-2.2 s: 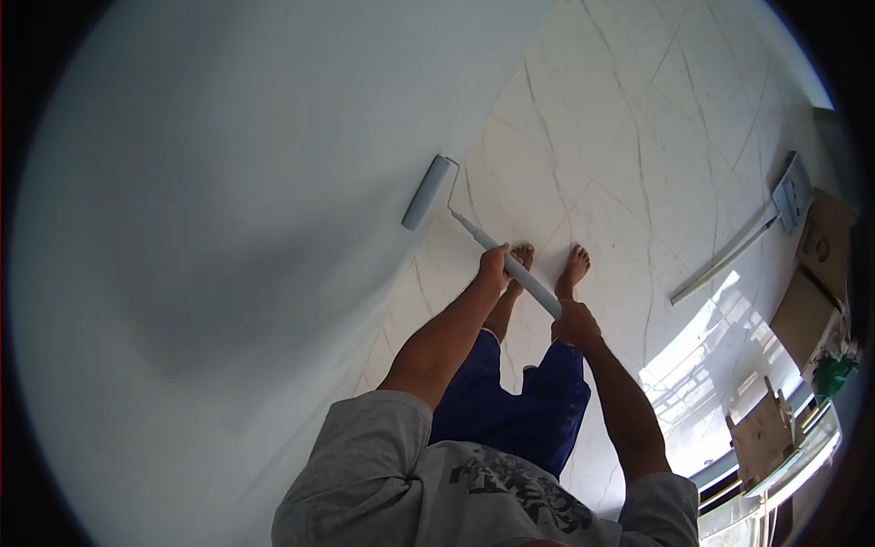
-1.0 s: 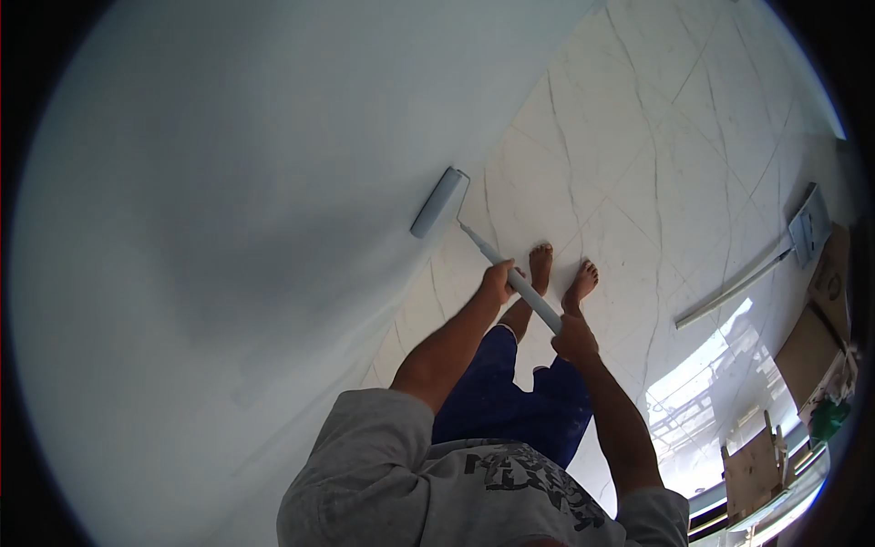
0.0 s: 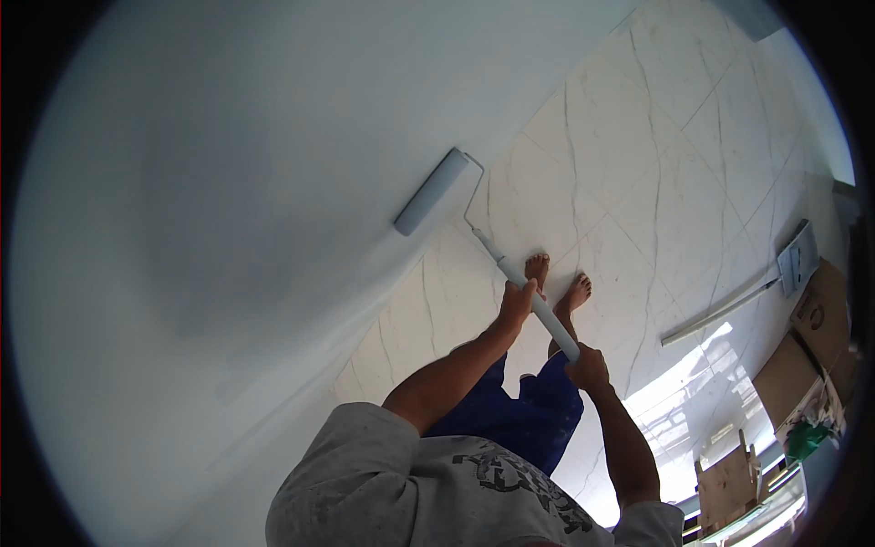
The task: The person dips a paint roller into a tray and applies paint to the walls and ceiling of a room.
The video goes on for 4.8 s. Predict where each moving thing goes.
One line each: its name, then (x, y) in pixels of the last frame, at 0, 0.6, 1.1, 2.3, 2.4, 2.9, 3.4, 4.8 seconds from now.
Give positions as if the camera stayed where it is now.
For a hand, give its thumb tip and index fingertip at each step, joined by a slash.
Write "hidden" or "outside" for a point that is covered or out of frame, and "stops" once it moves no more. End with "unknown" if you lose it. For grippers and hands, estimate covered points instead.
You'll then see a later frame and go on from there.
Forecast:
paint roller with extension pole: (484, 241) (414, 283) (445, 266) (354, 324) (395, 310) (466, 298) (656, 249) (653, 71)
left hand: (534, 280)/(532, 281) (515, 350)/(506, 345) (519, 315)/(514, 311) (461, 369)/(446, 361) (477, 357)/(465, 350) (510, 320)/(512, 326) (683, 313)/(677, 312) (717, 108)/(710, 116)
right hand: (571, 362)/(574, 350) (567, 414)/(575, 403) (562, 380)/(567, 371) (516, 414)/(520, 402) (523, 413)/(526, 403) (550, 421)/(560, 411) (670, 421)/(676, 415) (782, 244)/(779, 242)

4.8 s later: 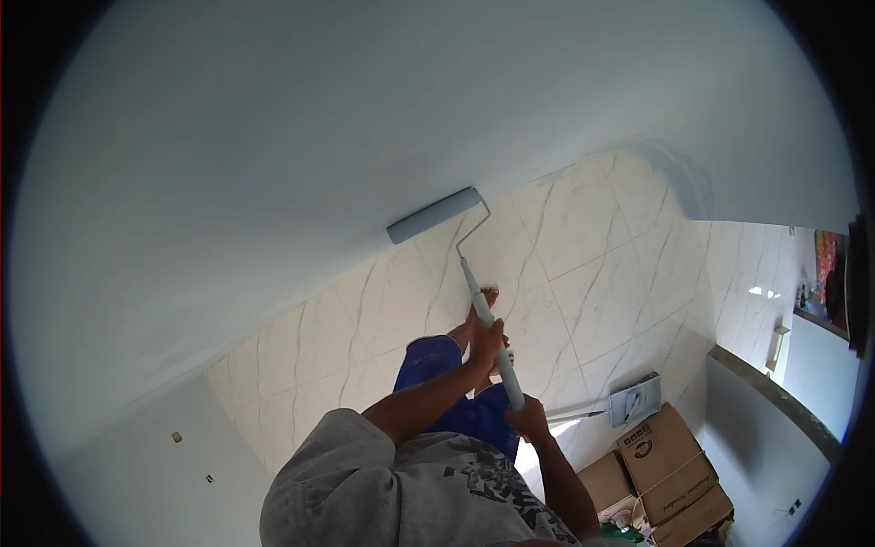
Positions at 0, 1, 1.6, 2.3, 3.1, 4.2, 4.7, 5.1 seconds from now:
paint roller with extension pole: (470, 280) (467, 239) (466, 267) (460, 267) (454, 278) (437, 173) (429, 156) (453, 207)
left hand: (502, 319)/(495, 321) (524, 332)/(510, 323) (487, 294)/(485, 298) (504, 333)/(493, 329) (482, 314)/(475, 317) (528, 317)/(506, 305) (513, 299)/(497, 288) (509, 313)/(494, 302)
right hand: (509, 411)/(513, 408) (517, 410)/(522, 403) (489, 364)/(495, 371) (503, 416)/(507, 407) (488, 391)/(494, 387) (505, 378)/(511, 366) (498, 371)/(503, 355) (495, 382)/(500, 372)

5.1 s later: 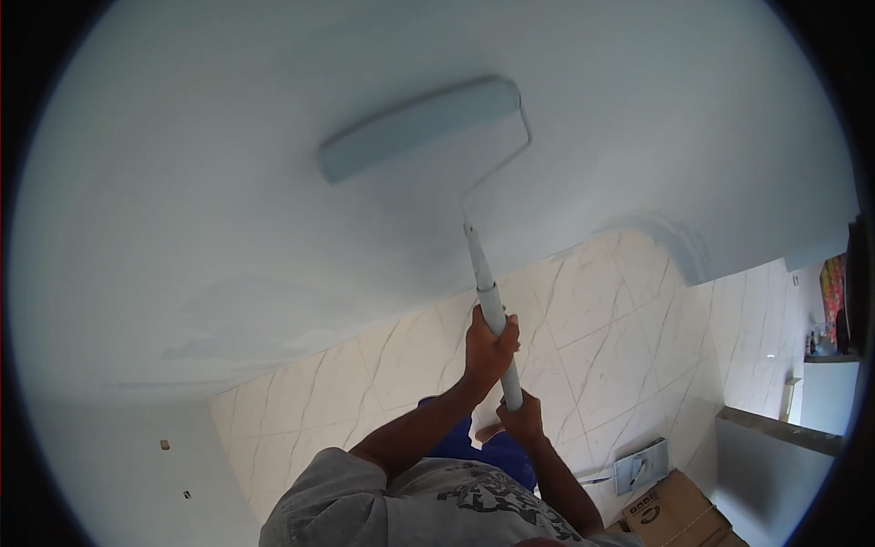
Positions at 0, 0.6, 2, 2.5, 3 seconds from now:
paint roller with extension pole: (473, 242) (469, 216) (481, 317) (481, 323) (483, 325)
left hand: (513, 317)/(501, 311) (515, 308)/(502, 299) (500, 345)/(499, 351) (495, 346)/(492, 350) (487, 341)/(485, 345)
right hand: (500, 403)/(505, 396) (500, 400)/(504, 394) (502, 419)/(506, 414) (501, 409)/(505, 407) (498, 398)/(499, 399)

